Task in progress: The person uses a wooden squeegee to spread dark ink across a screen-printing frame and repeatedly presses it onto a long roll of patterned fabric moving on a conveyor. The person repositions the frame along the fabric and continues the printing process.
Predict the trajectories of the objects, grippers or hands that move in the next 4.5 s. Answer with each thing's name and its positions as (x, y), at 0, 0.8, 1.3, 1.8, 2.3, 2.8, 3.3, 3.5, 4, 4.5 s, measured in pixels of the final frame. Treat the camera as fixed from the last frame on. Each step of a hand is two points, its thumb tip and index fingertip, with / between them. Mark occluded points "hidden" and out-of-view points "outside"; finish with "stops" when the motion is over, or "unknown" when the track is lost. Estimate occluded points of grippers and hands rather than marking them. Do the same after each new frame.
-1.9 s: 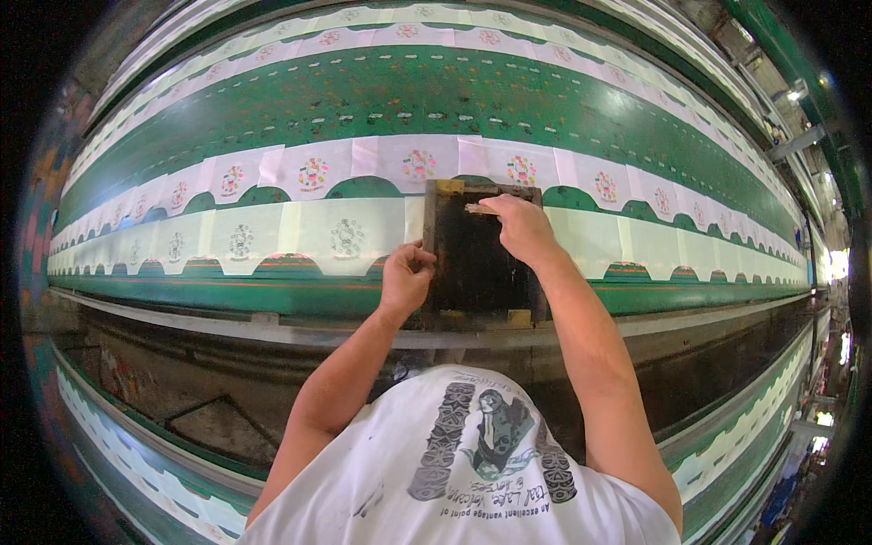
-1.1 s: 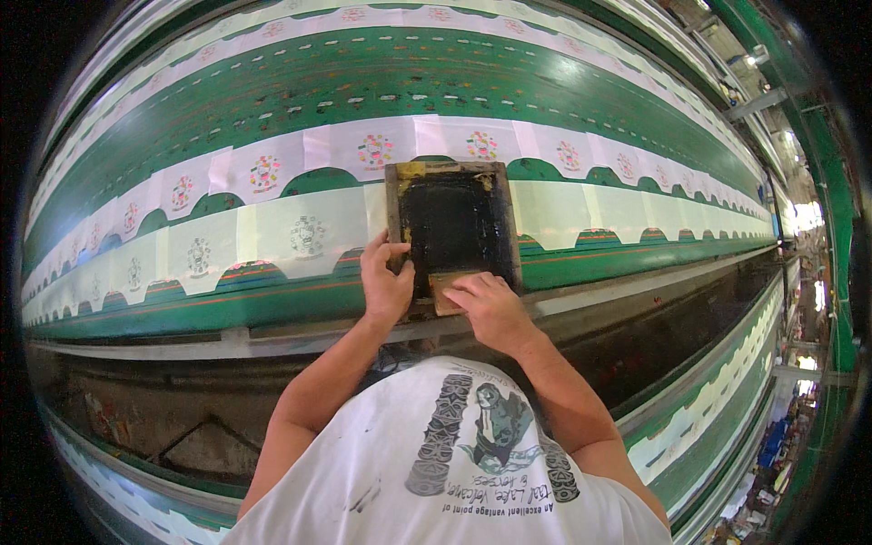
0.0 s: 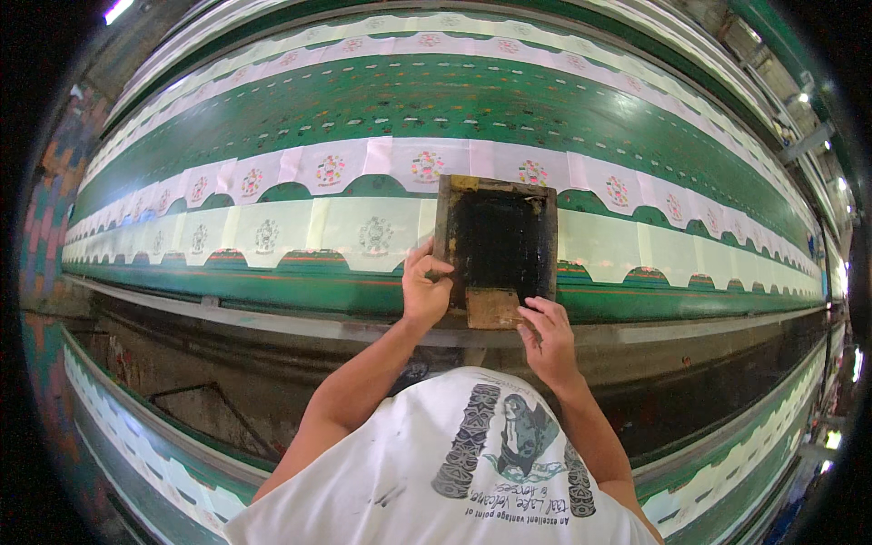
wooden screen-printing frame: (496, 251) (498, 253) (496, 256) (498, 254) (558, 251) (605, 259) stops
wooden squeegee: (492, 308) (499, 231) (496, 241) (493, 308) (559, 311) (605, 310) (610, 297) (610, 261) (603, 236) (606, 302)
left hand: (442, 279)/(445, 271) (445, 264)/(448, 250) (445, 270)/(449, 255) (447, 279)/(451, 261) (505, 284)/(512, 272) (553, 284)/(559, 275) (556, 277)/(557, 268) (555, 273)/(555, 266) (555, 274)/(553, 270) (557, 272)/(560, 257)
right hand: (520, 328)/(523, 309) (516, 236)/(498, 232) (515, 250)/(493, 239) (498, 330)/(488, 307) (591, 316)/(597, 298) (630, 322)/(635, 305) (622, 303)/(611, 296) (623, 265)/(607, 263) (615, 245)/(600, 233) (613, 315)/(603, 297)

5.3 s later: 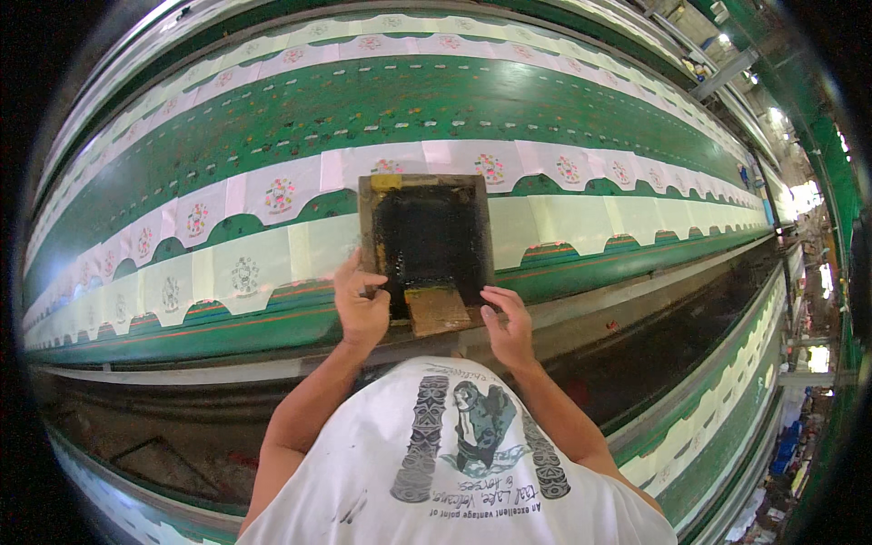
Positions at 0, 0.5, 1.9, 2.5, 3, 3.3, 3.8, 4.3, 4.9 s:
wooden screen-printing frame: (428, 249) (494, 244) (491, 248) (494, 253) (556, 233) (589, 232) (589, 233) (581, 231) (577, 237)
wooden squeegee: (437, 309) (505, 299) (495, 247) (507, 305) (567, 286) (597, 281) (596, 276) (597, 272) (577, 200)
left hand: (380, 292)/(383, 281) (447, 283)/(449, 275) (448, 272)/(448, 269) (451, 285)/(452, 267) (514, 268)/(520, 258) (553, 262)/(559, 254) (546, 262)/(547, 252) (550, 263)/(551, 251) (543, 252)/(543, 242)
right hand: (484, 309)/(485, 294) (546, 299)/(546, 285) (513, 257)/(491, 243) (524, 316)/(519, 296) (593, 289)/(594, 273) (621, 286)/(621, 272) (618, 291)/(619, 275) (607, 276)/(595, 269) (591, 207)/(575, 196)

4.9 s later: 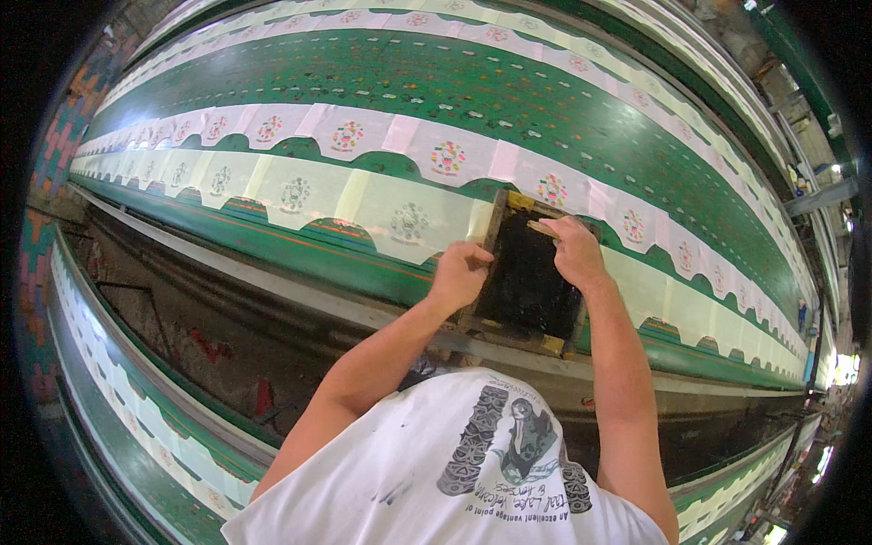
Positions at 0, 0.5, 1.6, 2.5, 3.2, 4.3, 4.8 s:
wooden screen-printing frame: (531, 272) (535, 272) (623, 299) (619, 300) (622, 305) (682, 321) (685, 325)
wooden squeegee: (545, 228) (520, 309) (608, 350) (628, 293) (621, 332) (671, 364) (687, 366)
left hand: (482, 271)/(485, 260) (481, 272)/(484, 263) (571, 314)/(580, 307) (576, 304)/(579, 300) (579, 304)/(584, 301) (645, 337)/(654, 331) (653, 338)/(661, 333)
right hand: (560, 243)/(544, 222) (533, 327)/(519, 304) (637, 364)/(643, 351) (642, 300)/(630, 292) (629, 348)/(622, 329) (687, 374)/(693, 362) (682, 381)/(689, 366)

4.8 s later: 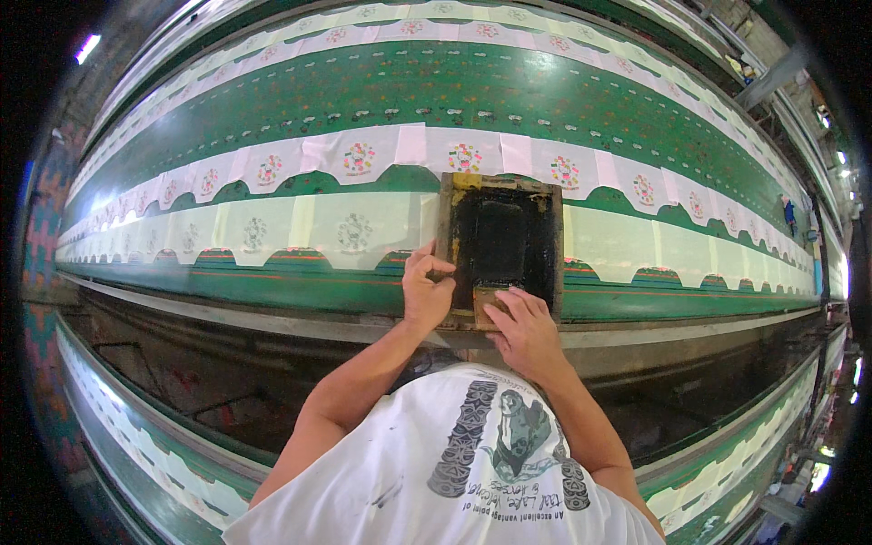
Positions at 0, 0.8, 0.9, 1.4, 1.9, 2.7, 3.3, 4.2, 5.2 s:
wooden screen-printing frame: (500, 251) (502, 253) (501, 253) (501, 254) (515, 248) (608, 258) (606, 261) (608, 261) (668, 260)
wooden squeegee: (493, 308) (501, 208) (499, 220) (492, 298) (515, 308) (616, 309) (617, 249) (610, 308) (666, 310)
left hand: (445, 278)/(447, 269) (448, 266)/(450, 255) (448, 266)/(451, 255) (450, 269)/(451, 252) (459, 279)/(464, 263) (564, 282)/(571, 273) (560, 267)/(564, 258) (561, 269)/(567, 261) (629, 284)/(638, 275)
right hand: (495, 332)/(490, 308) (514, 217)/(495, 201) (515, 231)/(495, 215) (503, 312)/(487, 293) (553, 312)/(563, 292) (618, 333)/(622, 312) (629, 257)/(611, 251) (616, 325)/(607, 303) (686, 321)/(691, 306)

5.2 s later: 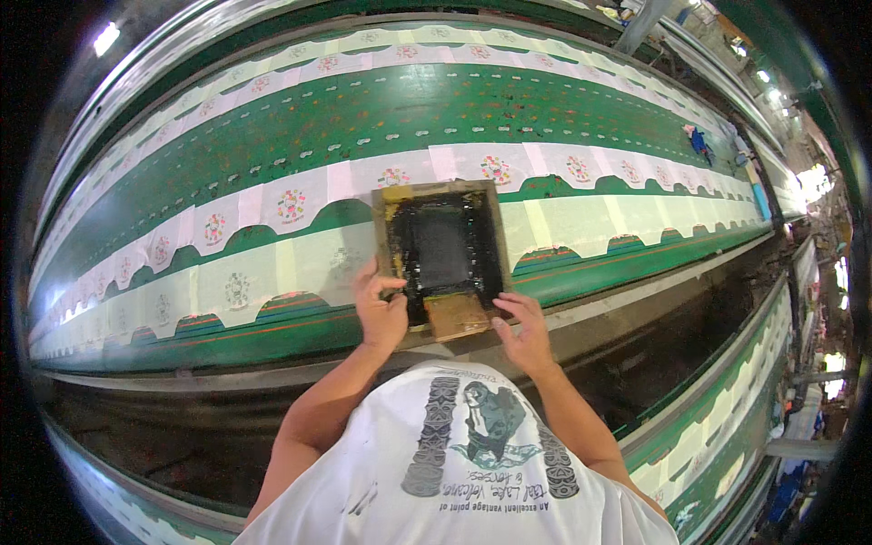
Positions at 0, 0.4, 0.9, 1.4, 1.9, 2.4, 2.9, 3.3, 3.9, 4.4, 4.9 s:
wooden screen-printing frame: (441, 255) (486, 252) (484, 253) (487, 255) (488, 258) (488, 256) (548, 236) (583, 235) (581, 239) (579, 239) (573, 241)
wooden squeegee: (456, 316) (501, 305) (494, 299) (480, 212) (489, 282) (497, 304) (562, 291) (596, 282) (599, 273) (584, 231) (588, 247)
left hand: (396, 298)/(400, 285) (440, 288)/(442, 277) (442, 283)/(441, 272) (440, 275)/(437, 262) (439, 277)/(439, 268) (444, 287)/(445, 272) (508, 277)/(515, 264) (546, 269)/(550, 257) (549, 266)/(551, 260) (547, 266)/(550, 262) (541, 271)/(544, 262)
right hand: (495, 322)/(498, 302) (537, 315)/(537, 297) (512, 308)/(495, 298) (499, 215)/(476, 212) (506, 292)/(486, 276) (508, 323)/(500, 300) (591, 287)/(592, 269) (624, 279)/(622, 264) (613, 281)/(602, 269) (602, 232)/(587, 227) (601, 255)/(588, 244)

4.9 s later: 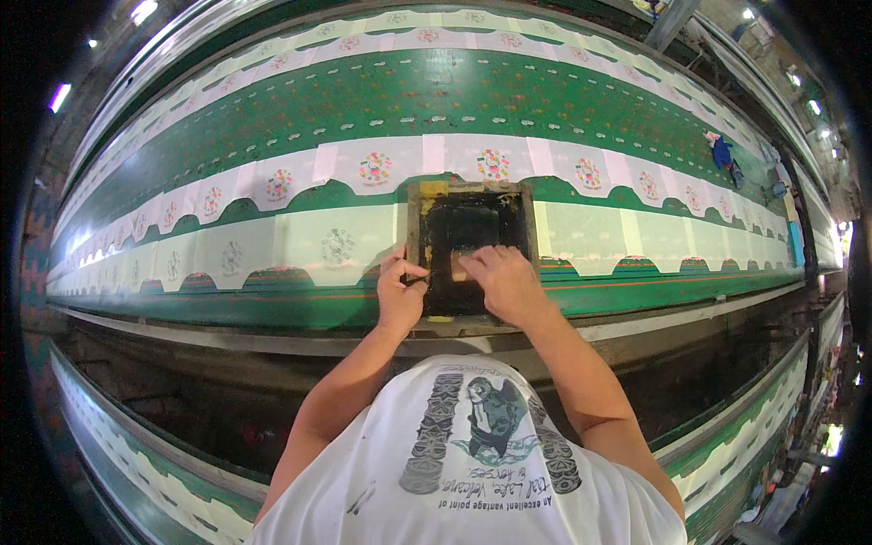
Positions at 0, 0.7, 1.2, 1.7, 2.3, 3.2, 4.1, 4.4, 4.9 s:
wooden screen-printing frame: (471, 255) (471, 253) (474, 249) (474, 254) (588, 252) stops
wooden squeegee: (467, 266) (470, 310) (476, 309) (487, 309) (597, 303) (611, 268) (585, 279) (588, 270) (592, 210)
left hand: (421, 285)/(421, 275) (420, 283)/(421, 272) (429, 288)/(433, 266) (425, 288)/(426, 274) (541, 287)/(548, 277) (539, 266)/(539, 253) (541, 272)/(526, 241) stops
right hand: (487, 279)/(468, 262) (485, 334)/(471, 306) (487, 334)/(475, 302) (535, 317)/(541, 299) (629, 318)/(632, 301) (627, 278)/(619, 265) (588, 276)/(577, 267) (590, 267)/(578, 263) (605, 216)/(589, 205)

